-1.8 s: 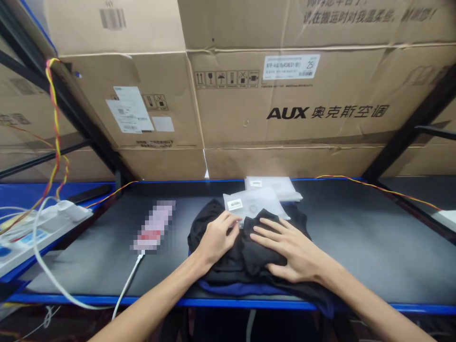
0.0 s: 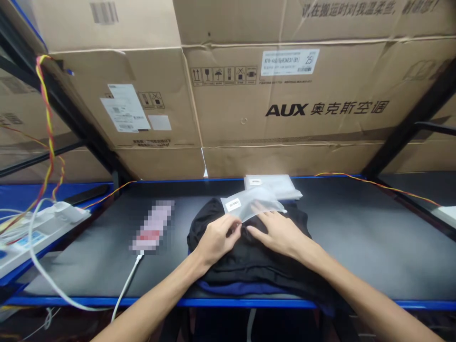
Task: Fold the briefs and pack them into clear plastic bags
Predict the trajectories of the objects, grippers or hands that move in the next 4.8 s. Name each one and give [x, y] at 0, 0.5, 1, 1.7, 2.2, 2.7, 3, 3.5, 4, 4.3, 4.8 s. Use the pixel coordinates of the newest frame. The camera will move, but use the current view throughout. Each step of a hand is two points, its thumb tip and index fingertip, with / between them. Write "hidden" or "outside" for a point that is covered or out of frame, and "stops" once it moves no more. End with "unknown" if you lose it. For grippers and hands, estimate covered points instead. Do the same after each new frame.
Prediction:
black briefs: [256, 219] [253, 209] [253, 207] [250, 206] [248, 204] [248, 204] [248, 204] [251, 206] stops
left hand: [238, 227]/[242, 226] [237, 228]/[243, 227] [236, 227]/[241, 230] [235, 226]/[240, 228] [235, 225]/[240, 228] [232, 225]/[238, 226] [228, 221]/[237, 218] [227, 222]/[238, 218] [255, 223]/[254, 224] [263, 235]/[263, 231] [267, 235]/[266, 235]
right hand: [252, 229]/[251, 209] [256, 222]/[243, 208] [255, 233]/[248, 213] [263, 223]/[249, 206] [271, 222]/[248, 210] [257, 229]/[251, 217] [281, 236]/[269, 230] [283, 227]/[272, 221] [282, 233]/[271, 229] [280, 231]/[269, 227] [280, 236]/[268, 230]

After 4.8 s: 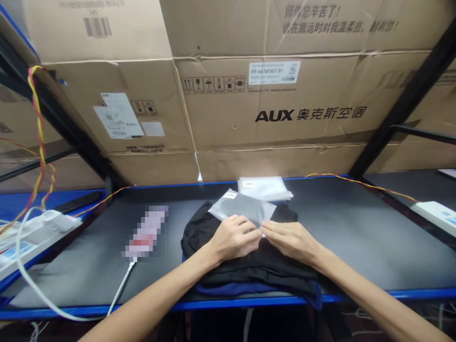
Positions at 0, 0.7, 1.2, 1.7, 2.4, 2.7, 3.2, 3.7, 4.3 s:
black briefs: [245, 207] [249, 216] [250, 218] [217, 197] [207, 191] stops
clear plastic bag with label: [244, 208] [249, 217] [249, 218] [215, 197] [205, 192] stops
black briefs: [247, 263] [247, 263] [247, 263] [247, 263] [240, 246] [242, 244] [243, 242] [245, 242] [244, 252]
left hand: [258, 236]/[258, 236] [216, 222]/[218, 225] [228, 227]/[244, 216] [206, 209]/[214, 196] [234, 234]/[238, 212] [240, 250]/[243, 220] [235, 219]/[238, 210] [233, 203]/[234, 201] [223, 231]/[235, 224]
right hand: [271, 236]/[259, 231] [289, 239]/[276, 235] [280, 238]/[265, 232] [271, 239]/[262, 235] [265, 240]/[256, 224] [260, 251]/[252, 221] [269, 220]/[264, 212] [280, 212]/[278, 213] [286, 240]/[276, 231]

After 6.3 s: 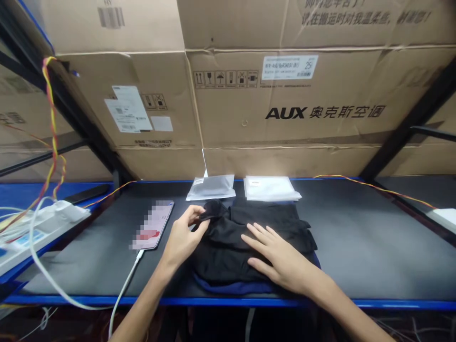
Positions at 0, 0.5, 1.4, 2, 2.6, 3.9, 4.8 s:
black briefs: [249, 233] [274, 237] [274, 234] [289, 237] [279, 236] stops
clear plastic bag with label: [271, 187] [271, 187] [271, 187] [271, 187] [271, 187] [254, 203] [251, 204]
left hand: [210, 219]/[207, 216] [255, 245]/[271, 239] [248, 217]/[243, 217] [288, 262]/[288, 229] [238, 240]/[240, 221] [233, 226]/[245, 221] [229, 219]/[235, 216]
right hand: [252, 262]/[242, 236] [292, 240]/[284, 223] [311, 239]/[304, 220] [320, 239]/[311, 226] [292, 242]/[276, 225] [292, 252]/[274, 230] [295, 243]/[279, 232]

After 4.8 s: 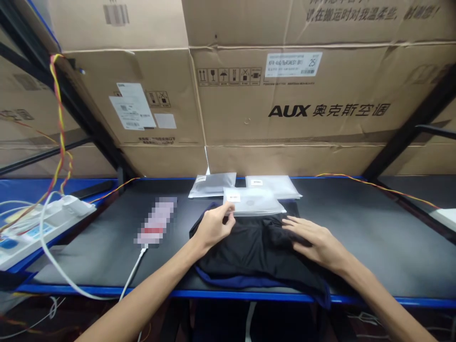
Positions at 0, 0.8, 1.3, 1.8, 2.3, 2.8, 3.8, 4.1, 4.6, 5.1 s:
black briefs: [281, 235] [286, 239] [265, 235] [258, 222] [255, 208] [254, 204] stops
left hand: [231, 216]/[237, 212] [236, 218]/[241, 215] [242, 222]/[250, 218] [242, 223]/[247, 221] [240, 223]/[246, 222] [238, 220]/[243, 220] [238, 223]/[246, 224] [238, 222]/[244, 223] stops
right hand: [296, 240]/[281, 229] [299, 245]/[284, 232] [275, 253]/[254, 231] [263, 230]/[253, 218] [250, 219]/[252, 208] [259, 232]/[248, 213] [268, 219]/[247, 204] [263, 218]/[249, 203] [254, 228]/[250, 215] [261, 237]/[252, 221]

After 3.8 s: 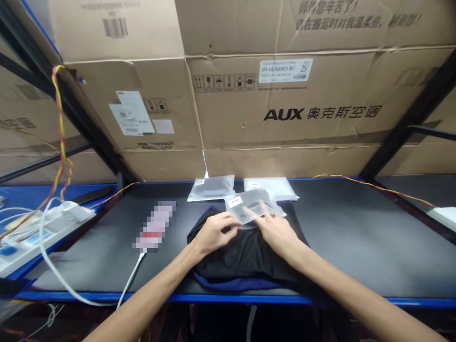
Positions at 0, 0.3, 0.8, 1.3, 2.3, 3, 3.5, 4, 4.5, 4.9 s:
black briefs: [252, 205] [252, 205] [251, 204] [251, 204] [250, 205] [252, 204] [252, 206] [256, 217] [255, 219] [264, 219]
clear plastic bag with label: [254, 205] [253, 205] [251, 205] [252, 206] [249, 207] [252, 206] [251, 207] [256, 218] [255, 220] [264, 220]
left hand: [236, 226]/[243, 227] [235, 225]/[241, 225] [232, 224]/[240, 225] [233, 225]/[240, 225] [221, 221]/[234, 219] [249, 230]/[255, 228] [264, 235]/[263, 233] [235, 227]/[237, 227] [219, 224]/[222, 226] [241, 225]/[260, 215]
right hand: [266, 222]/[245, 207] [260, 220]/[246, 206] [252, 231]/[248, 217] [258, 240]/[250, 224] [284, 227]/[272, 222] [277, 230]/[269, 229] [276, 234]/[265, 231] [288, 240]/[277, 239] [296, 241]/[285, 239] [297, 242]/[284, 238]

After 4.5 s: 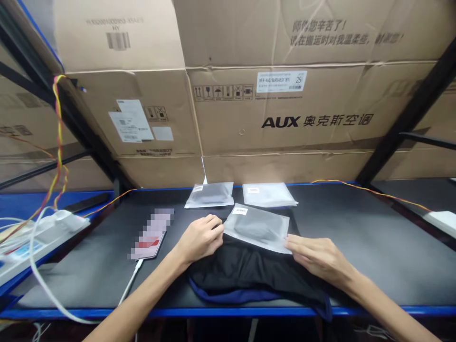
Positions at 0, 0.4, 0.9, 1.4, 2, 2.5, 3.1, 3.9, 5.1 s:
black briefs: [256, 227] [265, 227] [219, 189] [221, 189] [216, 190] stops
clear plastic bag with label: [256, 228] [265, 228] [217, 189] stops
black briefs: [249, 267] [249, 267] [249, 267] [249, 267] [252, 252] [252, 252] [257, 251] [255, 259] [250, 242]
left hand: [219, 232]/[222, 234] [241, 233]/[261, 223] [206, 199]/[215, 187] [209, 202]/[216, 188] [247, 247]/[250, 223] [240, 226]/[244, 218] [237, 211]/[240, 209] [225, 245]/[232, 243] [215, 233]/[210, 227]
right hand: [298, 249]/[286, 248] [299, 250]/[286, 246] [284, 249]/[275, 244] [285, 249]/[275, 244] [265, 250]/[256, 226] [269, 239]/[261, 224] [286, 213]/[283, 213] [294, 257]/[284, 245] [295, 244]/[291, 239]

